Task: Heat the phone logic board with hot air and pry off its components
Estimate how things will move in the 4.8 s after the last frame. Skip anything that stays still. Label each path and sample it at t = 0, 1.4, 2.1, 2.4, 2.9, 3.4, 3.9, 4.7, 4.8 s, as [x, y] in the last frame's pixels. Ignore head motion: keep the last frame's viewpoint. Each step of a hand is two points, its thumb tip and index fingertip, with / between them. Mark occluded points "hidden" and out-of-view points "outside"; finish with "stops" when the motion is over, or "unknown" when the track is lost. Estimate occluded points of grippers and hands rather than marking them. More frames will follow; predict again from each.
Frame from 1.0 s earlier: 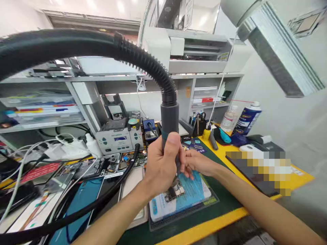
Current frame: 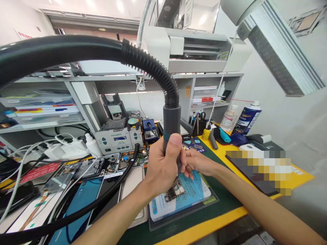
black hot air gun with hose: [172, 135] [163, 129] [159, 127] [161, 127] [168, 132] [158, 126] [168, 132] stops
gold-handled pry knife: [184, 149] [181, 163] stops
left hand: [181, 133]/[186, 154] [167, 127]/[179, 148] [163, 125]/[177, 150] [164, 126]/[177, 149] [174, 131]/[180, 154] [160, 124]/[176, 151] [174, 132]/[180, 155] stops

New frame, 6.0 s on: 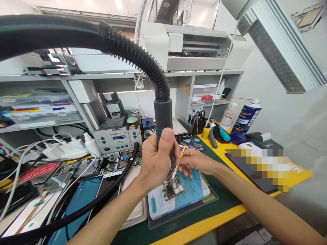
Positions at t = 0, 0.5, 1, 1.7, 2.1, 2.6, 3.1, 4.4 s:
black hot air gun with hose: [164, 129] [170, 134] [162, 128] [171, 133] [167, 130] [171, 133] [167, 131] [172, 134]
gold-handled pry knife: [179, 161] [184, 148] [179, 161] [184, 148] [180, 160] [184, 148] [180, 161] [185, 148]
left hand: [168, 128]/[177, 155] [181, 133]/[182, 157] [167, 127]/[176, 146] [177, 132]/[182, 157] [175, 129]/[179, 153] [178, 132]/[181, 155] [174, 130]/[179, 154] [181, 134]/[182, 156]

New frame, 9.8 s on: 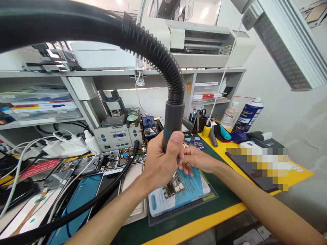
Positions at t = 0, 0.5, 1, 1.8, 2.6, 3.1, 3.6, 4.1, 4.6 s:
black hot air gun with hose: [172, 132] [172, 132] [172, 132] [173, 133] [171, 132] [169, 130] [170, 130] [162, 128] [163, 140]
gold-handled pry knife: [184, 147] [185, 147] [184, 148] [185, 147] [182, 152] [179, 160] [179, 161] [180, 160] [181, 159]
left hand: [181, 131]/[183, 154] [183, 131]/[182, 155] [183, 132]/[180, 155] [186, 134]/[181, 155] [180, 131]/[182, 153] [176, 129]/[179, 154] [174, 129]/[180, 156] [162, 123]/[175, 141] [162, 139]/[175, 150]

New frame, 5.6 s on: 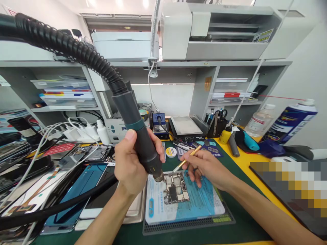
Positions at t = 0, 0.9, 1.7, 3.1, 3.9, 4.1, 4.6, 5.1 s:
black hot air gun with hose: [136, 127] [132, 127] [143, 130] [162, 142] [155, 140] [146, 136] [131, 132] [119, 129]
gold-handled pry knife: [188, 158] [187, 159] [188, 164] [189, 165] [189, 164] [189, 163] stops
left hand: [132, 126]/[156, 140] [130, 126]/[153, 142] [142, 129]/[163, 146] [162, 139]/[182, 156] [147, 134]/[175, 158] [135, 131]/[169, 154] [115, 129]/[159, 149] [102, 126]/[151, 145]
right hand: [182, 154]/[181, 161] [180, 156]/[182, 163] [183, 160]/[182, 169] [179, 167]/[182, 173] [180, 166]/[183, 172] [180, 164]/[182, 169] [183, 162]/[181, 167] [183, 161]/[181, 165]

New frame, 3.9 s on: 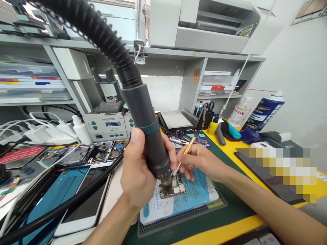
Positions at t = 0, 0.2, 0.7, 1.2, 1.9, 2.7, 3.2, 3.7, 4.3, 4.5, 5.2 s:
black hot air gun with hose: [148, 129] [137, 124] [117, 119] [98, 116] [92, 114] [115, 117] [121, 118] stops
left hand: [138, 122]/[172, 149] [122, 118]/[166, 144] [93, 116]/[154, 139] [72, 112]/[144, 135] [63, 112]/[136, 134] [97, 111]/[153, 138] [106, 115]/[159, 139] [99, 113]/[160, 140] [100, 118]/[157, 140] [100, 116]/[158, 140] [96, 116]/[159, 141]
right hand: [174, 159]/[177, 164] [175, 157]/[177, 161] [177, 154]/[176, 160] [177, 154]/[175, 158] [177, 154]/[174, 159] [174, 157]/[172, 166] [174, 155]/[171, 165] [174, 156]/[172, 168] [174, 157]/[172, 167] stops

